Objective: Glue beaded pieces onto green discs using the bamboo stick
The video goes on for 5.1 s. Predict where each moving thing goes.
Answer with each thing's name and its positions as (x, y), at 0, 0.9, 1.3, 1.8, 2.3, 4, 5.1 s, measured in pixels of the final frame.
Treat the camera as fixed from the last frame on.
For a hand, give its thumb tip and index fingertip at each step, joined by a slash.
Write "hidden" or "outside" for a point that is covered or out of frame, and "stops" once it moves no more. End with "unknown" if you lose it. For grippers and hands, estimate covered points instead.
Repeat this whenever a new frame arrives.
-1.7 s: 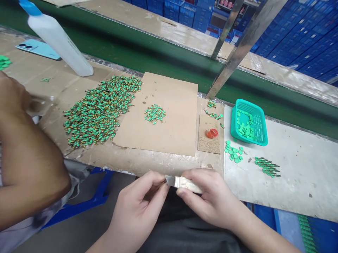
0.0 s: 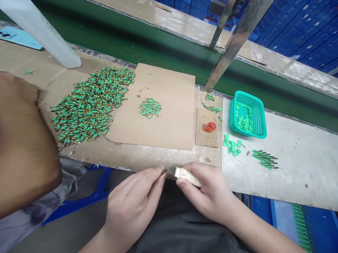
craft knife with white wrapped handle: (184, 175) (184, 176) (186, 179) (186, 178) (184, 177) hidden (167, 112)
thin bamboo stick: (164, 171) hidden hidden hidden hidden (145, 200) (99, 190)
left hand: (160, 176)/(165, 173) (163, 178)/(168, 178) (164, 179)/(170, 181) (164, 177)/(170, 183) (168, 177)/(163, 201) (140, 203)/(148, 214) (112, 170)/(127, 165)
right hand: (178, 177)/(180, 180) (178, 182)/(181, 183) (180, 182)/(184, 184) (180, 182)/(184, 185) (179, 183)/(182, 187) unknown

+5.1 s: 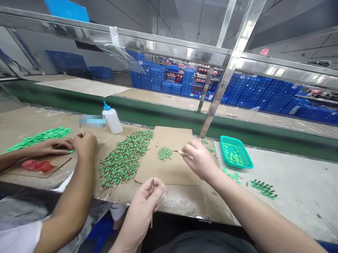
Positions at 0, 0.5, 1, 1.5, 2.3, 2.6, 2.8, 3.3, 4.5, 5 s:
craft knife with white wrapped handle: (183, 153) (194, 166) (188, 171) (181, 186) (179, 196) (180, 196) (181, 193) (179, 198) (183, 202) (183, 186)
thin bamboo stick: (152, 204) (169, 179) (161, 184) (151, 196) (136, 216) (136, 215) (136, 215) (133, 220) (139, 214) (148, 207)
left hand: (165, 183)/(162, 192) (182, 172)/(186, 169) (176, 182)/(173, 191) (169, 191)/(175, 190) (167, 207)/(172, 207) (168, 209)/(173, 208) (169, 205)/(173, 207) (167, 208)/(170, 211) (171, 212)/(175, 209) (169, 191)/(165, 204)
right hand: (183, 152)/(183, 155) (196, 162)/(194, 169) (193, 167)/(189, 176) (186, 182)/(184, 190) (184, 193)/(182, 203) (184, 191)/(183, 203) (184, 187)/(186, 200) (178, 194)/(184, 206) (184, 201)/(186, 209) (185, 188)/(185, 190)

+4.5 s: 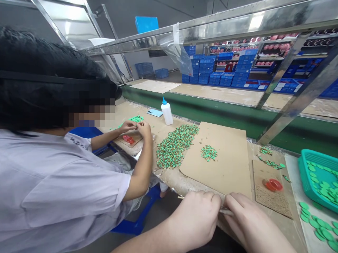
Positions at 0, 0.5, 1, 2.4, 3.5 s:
craft knife with white wrapped handle: (227, 212) (231, 196) (230, 199) (223, 197) (228, 198)
thin bamboo stick: (182, 197) (190, 197) (201, 196) (206, 207) (211, 204)
left hand: (211, 213)/(215, 212) (213, 193)/(207, 203) (222, 199)/(213, 199) (221, 195)/(207, 196) (225, 196)/(213, 196)
right hand: (228, 210)/(230, 221) (233, 199)/(233, 202) (232, 201)/(227, 197) (233, 203)/(225, 200) (236, 203)/(230, 200)

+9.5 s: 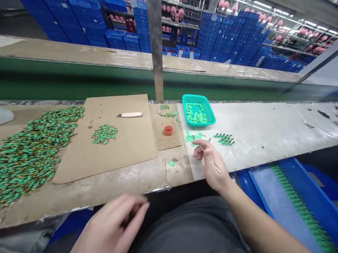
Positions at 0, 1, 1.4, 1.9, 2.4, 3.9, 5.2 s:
thin bamboo stick: (210, 160) (190, 112) (181, 114) (182, 113) (181, 121) (191, 133) (187, 136)
left hand: (149, 196)/(152, 195) (168, 177)/(173, 167) (168, 177)/(172, 169) (167, 177)/(172, 170) (159, 157)/(158, 156) (171, 161)/(167, 166) (162, 160)/(165, 164)
right hand: (203, 149)/(192, 146) (175, 118)/(177, 125) (169, 121)/(174, 129) (168, 121)/(174, 128) (172, 118)/(178, 130) (175, 137)/(181, 146) (177, 133)/(181, 146)

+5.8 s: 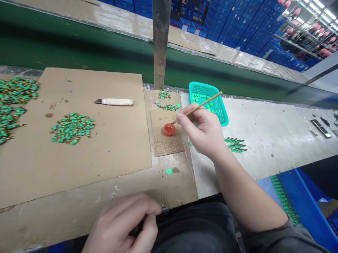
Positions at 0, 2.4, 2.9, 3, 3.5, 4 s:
thin bamboo stick: (197, 108) (194, 110) (186, 110) (187, 110) (193, 109) (210, 160)
left hand: (149, 212)/(156, 218) (163, 193)/(172, 183) unknown
right hand: (176, 116)/(178, 123) (173, 117)/(184, 130) (166, 118)/(176, 132) (166, 118)/(177, 132) (170, 118)/(178, 130) (181, 164)/(183, 170)

